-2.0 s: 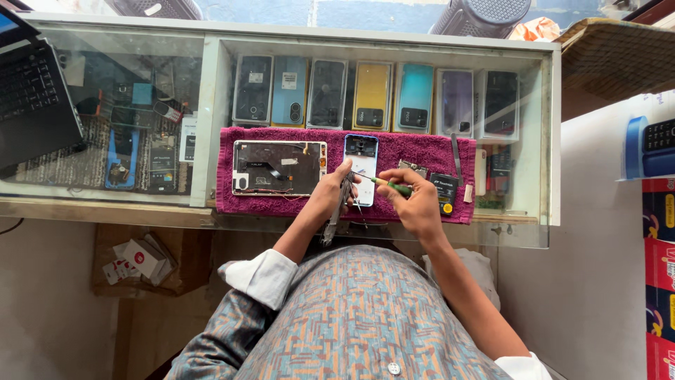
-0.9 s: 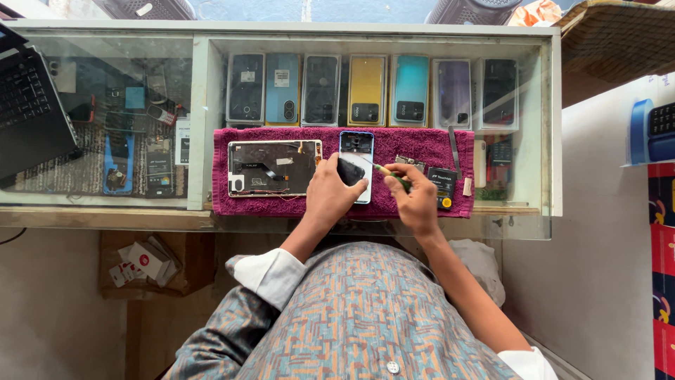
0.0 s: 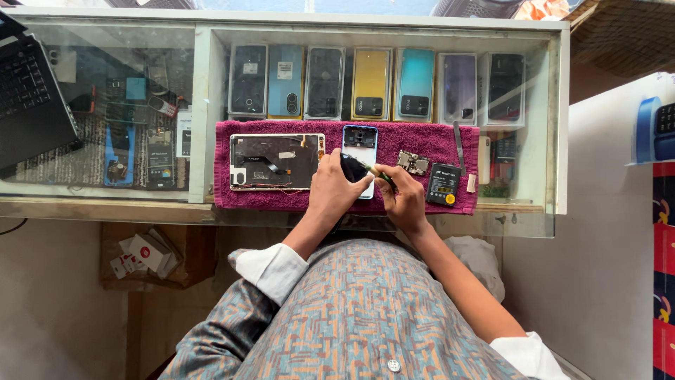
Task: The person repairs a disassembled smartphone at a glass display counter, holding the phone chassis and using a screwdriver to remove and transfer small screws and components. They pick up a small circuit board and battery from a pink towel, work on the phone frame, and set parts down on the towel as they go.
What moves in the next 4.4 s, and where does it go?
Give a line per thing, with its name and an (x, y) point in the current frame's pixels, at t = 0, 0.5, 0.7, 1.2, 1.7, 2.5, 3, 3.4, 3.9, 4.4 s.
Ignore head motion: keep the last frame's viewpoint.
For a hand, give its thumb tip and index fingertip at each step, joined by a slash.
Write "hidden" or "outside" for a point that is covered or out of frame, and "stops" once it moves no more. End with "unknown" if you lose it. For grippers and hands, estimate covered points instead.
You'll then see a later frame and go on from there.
disassembled phone chassis: (350, 171) (330, 196) (329, 197) (333, 198) (335, 199) (335, 202) (336, 202) (337, 199) stops
green-handled screwdriver: (378, 173) (394, 178) (384, 180) (382, 180) (384, 178) (382, 176) (384, 172) (389, 172) stops
left hand: (371, 176)/(340, 151) (336, 154)/(360, 165) (328, 150)/(369, 166) (335, 149)/(372, 168) (342, 155)/(364, 166) stops
right hand: (375, 177)/(376, 167) (390, 182)/(393, 172) (380, 183)/(385, 175) (376, 183)/(381, 174) (381, 177)/(386, 173) (384, 176)/(383, 172) (384, 170)/(387, 161) (388, 170)/(387, 157) (389, 169)/(389, 153) (387, 168)/(386, 162)

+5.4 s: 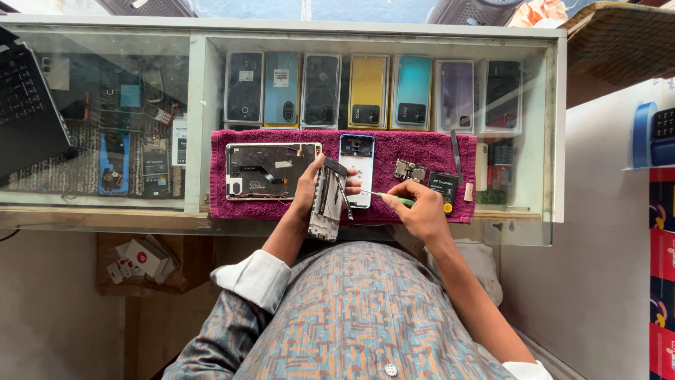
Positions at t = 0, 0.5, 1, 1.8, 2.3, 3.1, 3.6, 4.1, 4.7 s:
disassembled phone chassis: (328, 199) (332, 205) (333, 207) (335, 208) (333, 208) (332, 205) (331, 199) (332, 205) (343, 217)
green-handled screwdriver: (394, 198) (385, 185) (386, 187) (386, 183) (387, 184) (389, 189) (407, 179) (388, 177) hidden
left hand: (319, 151)/(357, 170) (327, 156)/(362, 174) (328, 159)/(361, 176) (335, 163)/(358, 175) (333, 163)/(357, 175) (328, 160)/(354, 173) (319, 154)/(352, 164) (310, 159)/(349, 156) (337, 174)/(370, 189)
right hand: (385, 195)/(391, 193) (378, 183)/(382, 180) (377, 184)/(380, 182) (381, 184)/(383, 169) (380, 184)/(382, 172) (382, 193)/(388, 184) (408, 183)/(409, 176) (384, 184)/(392, 168) (354, 185)/(352, 170)

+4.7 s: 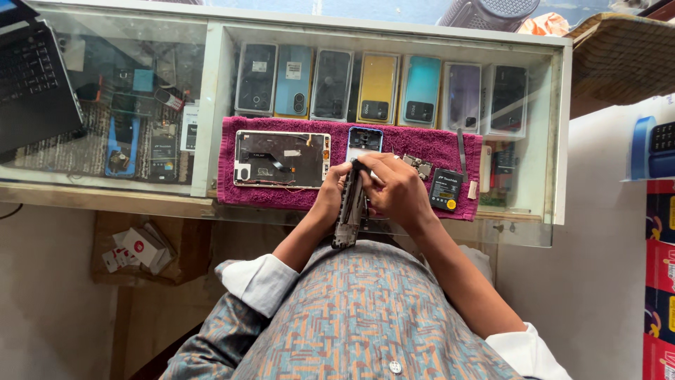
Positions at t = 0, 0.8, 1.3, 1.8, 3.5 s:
left hand: (344, 164)/(376, 181) (350, 166)/(376, 180) (350, 161)/(372, 180) (338, 161)/(364, 176) (325, 157)/(375, 154)

